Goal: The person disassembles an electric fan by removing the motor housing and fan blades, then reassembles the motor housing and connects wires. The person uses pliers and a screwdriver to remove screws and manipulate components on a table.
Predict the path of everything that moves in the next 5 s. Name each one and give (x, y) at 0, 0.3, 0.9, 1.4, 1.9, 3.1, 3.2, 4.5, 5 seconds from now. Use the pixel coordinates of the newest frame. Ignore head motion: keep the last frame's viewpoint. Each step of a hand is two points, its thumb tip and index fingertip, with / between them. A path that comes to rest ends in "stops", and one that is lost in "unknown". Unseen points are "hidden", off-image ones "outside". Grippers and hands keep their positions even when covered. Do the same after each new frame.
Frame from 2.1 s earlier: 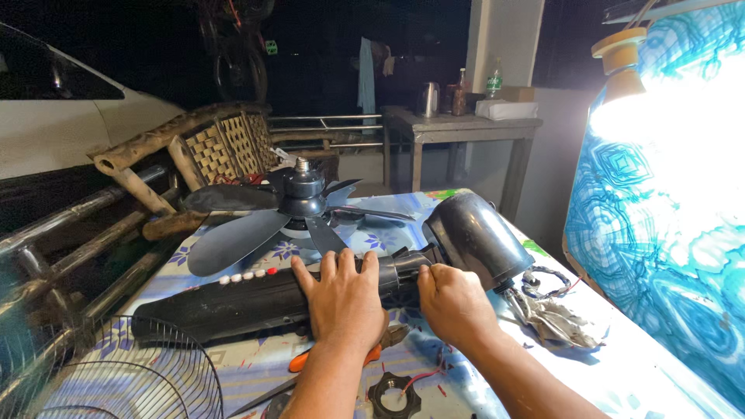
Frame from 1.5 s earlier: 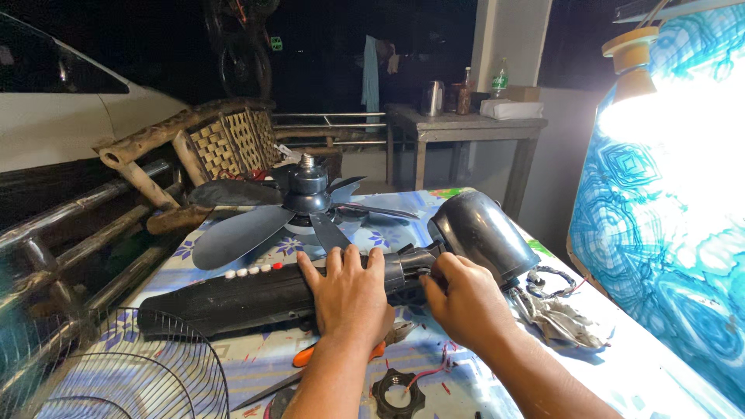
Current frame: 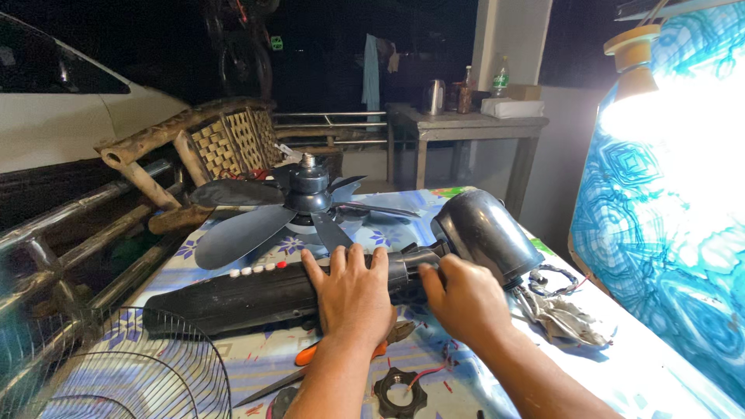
left hand: (377, 295)/(379, 246) (378, 296)/(380, 247) (379, 288)/(379, 246) (379, 293)/(379, 246) (373, 290)/(377, 248) (380, 293)/(380, 246) (375, 289)/(380, 245) (395, 269)/(395, 253) (398, 280)/(397, 259)
right hand: (424, 268)/(445, 284) (426, 268)/(444, 277) (428, 259)/(437, 281) (427, 261)/(438, 283) (426, 272)/(446, 279) (425, 273)/(443, 285) (423, 286)/(451, 284) (431, 281)/(438, 276) (432, 282)/(437, 272)

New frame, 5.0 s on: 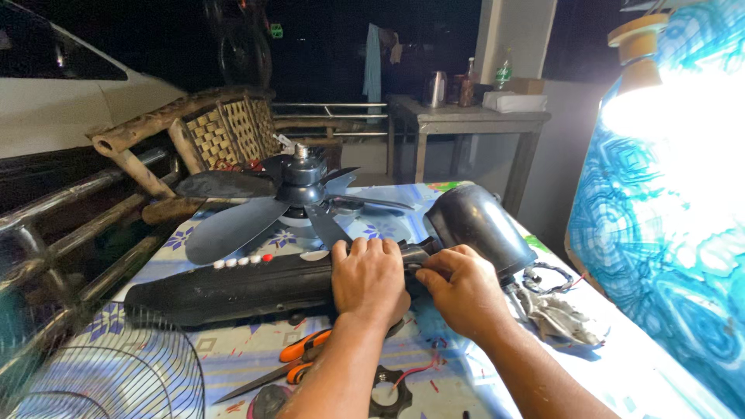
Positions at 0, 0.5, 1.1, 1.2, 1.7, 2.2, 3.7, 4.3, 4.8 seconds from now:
right hand: (421, 275)/(426, 265) (420, 284)/(421, 272) (429, 290)/(403, 256) (433, 288)/(411, 259) (414, 287)/(412, 264) (410, 275)/(429, 277) (414, 277)/(434, 282) (420, 283)/(425, 275) (418, 276)/(436, 278)

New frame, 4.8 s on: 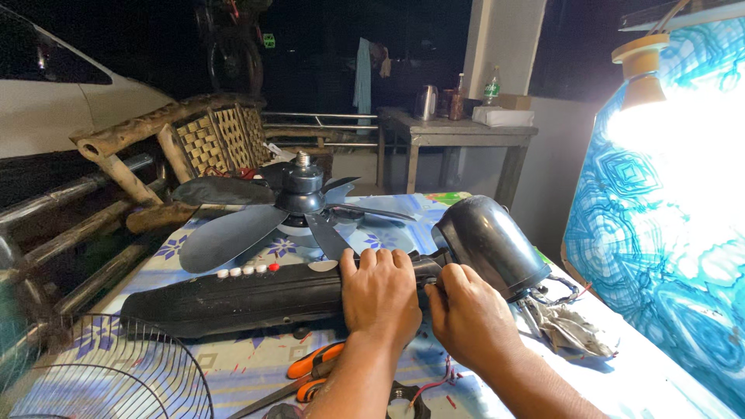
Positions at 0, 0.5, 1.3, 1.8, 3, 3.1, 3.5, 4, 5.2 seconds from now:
orange-handled pliers: (328, 361) (328, 361) (328, 361) (328, 361) (328, 361) (328, 361) (366, 355) (364, 336) (429, 335)
wooden-handled knife: (289, 390) (289, 390) (289, 390) (250, 411) (473, 378) (458, 376) stops
left hand: (402, 286)/(397, 262) (402, 299)/(396, 258) (376, 359)/(366, 337) (351, 364)/(341, 336) (482, 361)/(453, 344) (409, 345)/(402, 328) (357, 373)/(351, 342) (372, 323)/(365, 347) (403, 302)/(415, 329)
right hand: (429, 289)/(447, 291) (469, 258)/(490, 262) (470, 269)/(520, 228) (465, 275)/(520, 233) (464, 273)/(519, 230) (466, 272)/(518, 234) (464, 274)/(517, 233) (464, 272)/(515, 228) (461, 280)/(523, 230)

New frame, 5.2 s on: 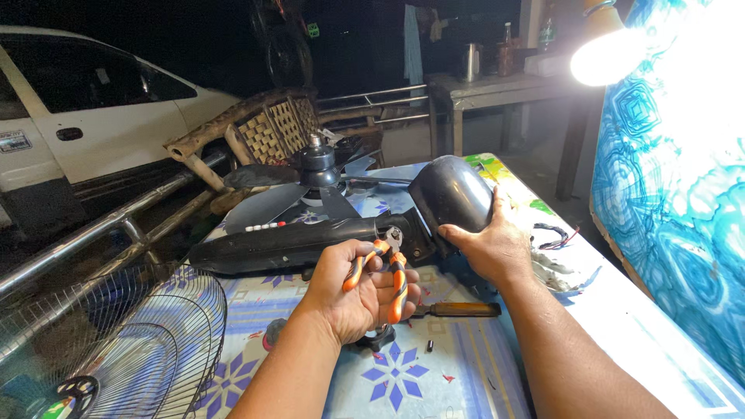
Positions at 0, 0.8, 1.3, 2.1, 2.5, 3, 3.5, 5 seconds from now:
orange-handled pliers: (383, 264) (375, 278) (368, 276) (373, 277) (391, 256) (390, 256) (381, 262) (385, 269)
left hand: (370, 244)/(377, 262) (384, 262)/(388, 270) (360, 268)/(376, 276) (358, 270)/(381, 267) (353, 253)/(388, 251) (354, 246)/(382, 245) (357, 251)/(384, 260) (388, 257)/(397, 261)

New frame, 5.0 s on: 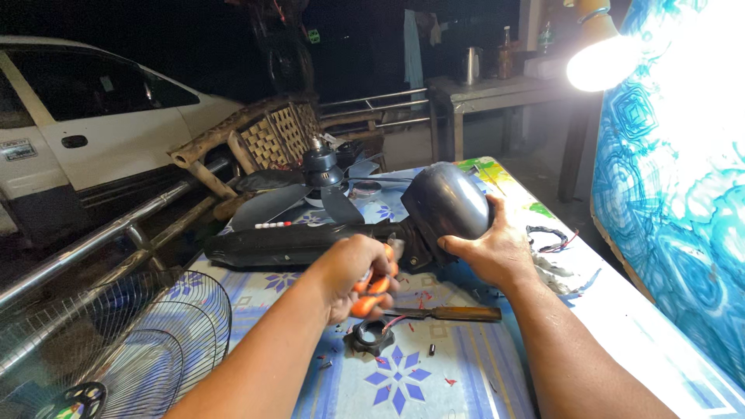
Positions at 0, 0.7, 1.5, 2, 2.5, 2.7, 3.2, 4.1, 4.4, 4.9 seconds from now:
black fan body with motor housing: (364, 239) (361, 243) (357, 255) (359, 244) stops
orange-handled pliers: (377, 279) (373, 281) (349, 277) (359, 260) (354, 259) (356, 262) (355, 255) (338, 295) (317, 307) (317, 307)
left hand: (386, 264)/(395, 268) (356, 269)/(386, 274) (349, 314)/(360, 299) (355, 301)/(359, 261) (345, 305)/(355, 258) (346, 307)/(359, 262) (339, 294)/(351, 258) (344, 310)/(328, 298) (380, 249)/(375, 246) (394, 240)/(392, 239)
right hand: (446, 245)/(491, 194) (448, 247)/(495, 196) (455, 239)/(508, 188) (455, 237)/(485, 198) (460, 234)/(486, 198) (459, 232)/(485, 197) (462, 235)/(482, 198) (462, 235)/(493, 193) stops

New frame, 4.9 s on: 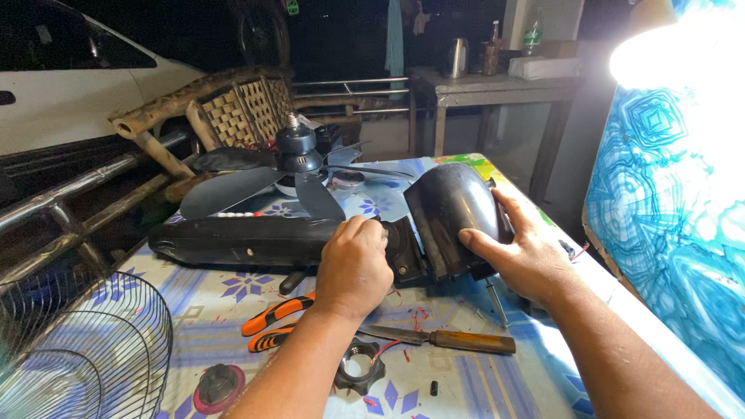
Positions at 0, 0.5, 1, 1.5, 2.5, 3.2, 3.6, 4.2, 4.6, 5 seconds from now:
left hand: (384, 239)/(382, 238) (374, 243)/(388, 237) (387, 239)/(379, 251) (386, 240)/(387, 234) (387, 231)/(388, 258) (386, 237)/(382, 240) (387, 238)/(388, 234) (385, 229)/(393, 254) (391, 236)/(382, 259) (390, 238)/(382, 237)

